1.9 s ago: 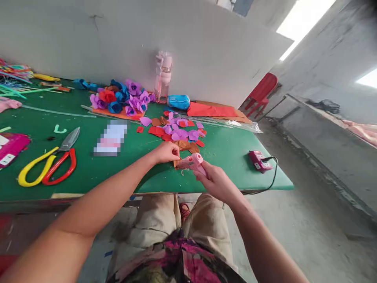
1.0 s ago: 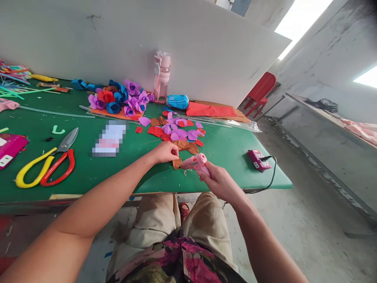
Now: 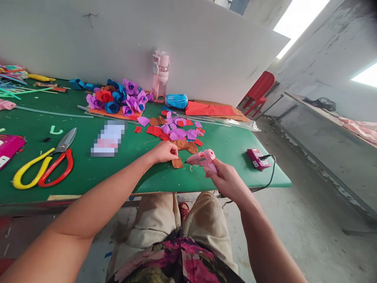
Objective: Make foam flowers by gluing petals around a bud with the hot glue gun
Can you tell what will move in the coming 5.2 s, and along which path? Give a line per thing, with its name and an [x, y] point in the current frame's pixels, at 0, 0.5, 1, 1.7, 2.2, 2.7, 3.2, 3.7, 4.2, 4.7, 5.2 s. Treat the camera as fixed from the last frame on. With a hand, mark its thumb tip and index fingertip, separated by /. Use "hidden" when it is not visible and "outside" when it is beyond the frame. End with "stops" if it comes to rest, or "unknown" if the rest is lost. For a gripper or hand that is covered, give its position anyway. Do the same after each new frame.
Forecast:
pink hot glue gun: [204, 159] [208, 159] [225, 146] [226, 151] stops
brown petal: [177, 164] [177, 163] [177, 146] [180, 133] [182, 124] [183, 126] [185, 126] [187, 125] [184, 124] stops
thin brown rolled flower bud: hidden hidden [172, 130] [168, 131] [167, 120] [168, 121] [169, 126] [177, 124] [178, 132] stops
left hand: [176, 158]/[175, 160] [176, 158]/[175, 160] [178, 142]/[173, 143] [173, 139]/[169, 141] [165, 123]/[168, 128] [168, 124]/[166, 127] [171, 128]/[169, 131] [177, 131]/[174, 133] [181, 135]/[177, 137] stops
right hand: [204, 168]/[206, 173] [208, 166]/[209, 174] [223, 150]/[224, 157] [170, 137]/[174, 146] [184, 120]/[182, 123] [185, 124]/[184, 127] [187, 122]/[184, 126] [189, 121]/[184, 125] [186, 121]/[182, 128] [186, 121]/[181, 125] [185, 121]/[180, 125]

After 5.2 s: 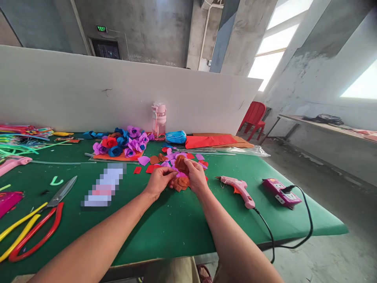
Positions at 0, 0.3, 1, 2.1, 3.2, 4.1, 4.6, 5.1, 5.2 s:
brown petal: [181, 164] [181, 163] [178, 162] [175, 164] [172, 162] [171, 162] stops
thin brown rolled flower bud: [178, 170] [178, 169] [175, 168] [172, 165] [170, 165] [169, 163] stops
left hand: [181, 172]/[177, 175] [180, 172]/[177, 174] [179, 171]/[175, 173] [173, 167]/[175, 165] [172, 166]/[172, 165] [171, 165]/[170, 165] [173, 165]/[172, 164] [172, 165]/[169, 166] [171, 164]/[167, 166]
right hand: [184, 158]/[179, 162] [184, 158]/[180, 162] [179, 162]/[177, 163] [172, 172]/[175, 166] [171, 169]/[173, 169] [169, 170]/[174, 169] [171, 167]/[175, 169] [168, 169]/[172, 169] [167, 171]/[170, 170]

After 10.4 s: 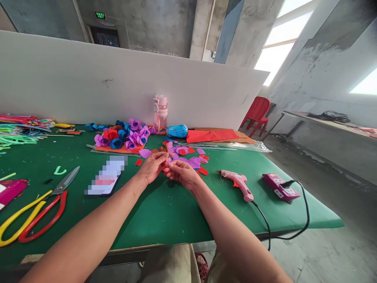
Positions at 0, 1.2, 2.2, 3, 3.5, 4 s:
thin brown rolled flower bud: [167, 152] [167, 152] [163, 152] [166, 150] [165, 150] [161, 145]
left hand: [170, 155]/[169, 158] [170, 154]/[169, 158] [171, 155]/[164, 160] [165, 149]/[167, 157] [171, 156]/[167, 161] [167, 149]/[170, 156]
right hand: [169, 164]/[168, 166] [169, 163]/[169, 165] [168, 166]/[169, 168] [170, 161]/[171, 166] [169, 162]/[169, 167] [173, 157]/[173, 161]

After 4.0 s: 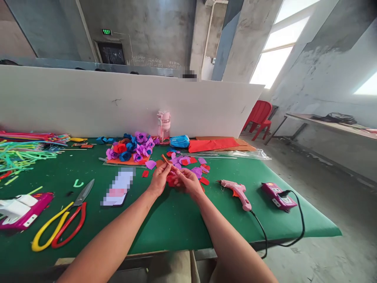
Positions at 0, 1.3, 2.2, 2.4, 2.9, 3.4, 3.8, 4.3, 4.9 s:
pink hot glue gun: [237, 189] [237, 189] [237, 189] [237, 189] [237, 189] [228, 193] [207, 198] [199, 200] [198, 201]
thin brown rolled flower bud: [166, 160] [178, 172] [180, 175] [179, 173] [185, 179] stops
brown petal: hidden [183, 187] [185, 192] [185, 201] [185, 201] [185, 201] [180, 205] stops
left hand: [172, 164]/[174, 169] [179, 178]/[177, 179] [188, 189]/[186, 187] [186, 188]/[183, 187] [187, 197]/[183, 196] stops
right hand: [177, 171]/[176, 174] [190, 184]/[189, 182] [188, 193]/[186, 194] [209, 184]/[207, 183] [239, 197]/[243, 199] [233, 201]/[232, 204] [208, 208]/[211, 213] [202, 211]/[203, 213] [200, 210]/[204, 214]

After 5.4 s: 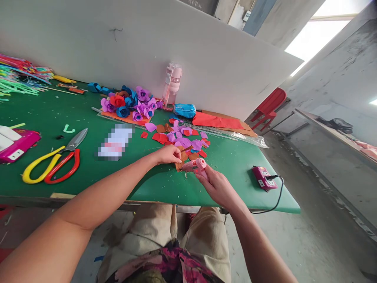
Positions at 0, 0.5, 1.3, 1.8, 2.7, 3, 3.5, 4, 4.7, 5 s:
pink hot glue gun: [196, 166] [198, 166] [202, 164] [201, 165] [227, 161] [231, 160] [232, 165] stops
thin brown rolled flower bud: [186, 149] [186, 149] [186, 148] [186, 149] [184, 143] [182, 138] [176, 136] [178, 136] stops
brown petal: [179, 166] [180, 166] [182, 166] [180, 167] [185, 158] [185, 158] [182, 149] [187, 131] stops
left hand: [182, 163]/[180, 163] [181, 163]/[180, 163] [182, 163]/[180, 163] [182, 163]/[180, 163] [187, 156]/[181, 157] [186, 153]/[181, 152] [180, 146]/[176, 147] unknown
right hand: [198, 174]/[199, 178] [200, 173]/[201, 176] [203, 172]/[204, 175] [201, 173]/[202, 178] [226, 166]/[222, 170] [230, 162]/[232, 170] [176, 145]/[179, 152] [188, 132]/[183, 138] [190, 130]/[186, 135] [188, 129]/[182, 134]

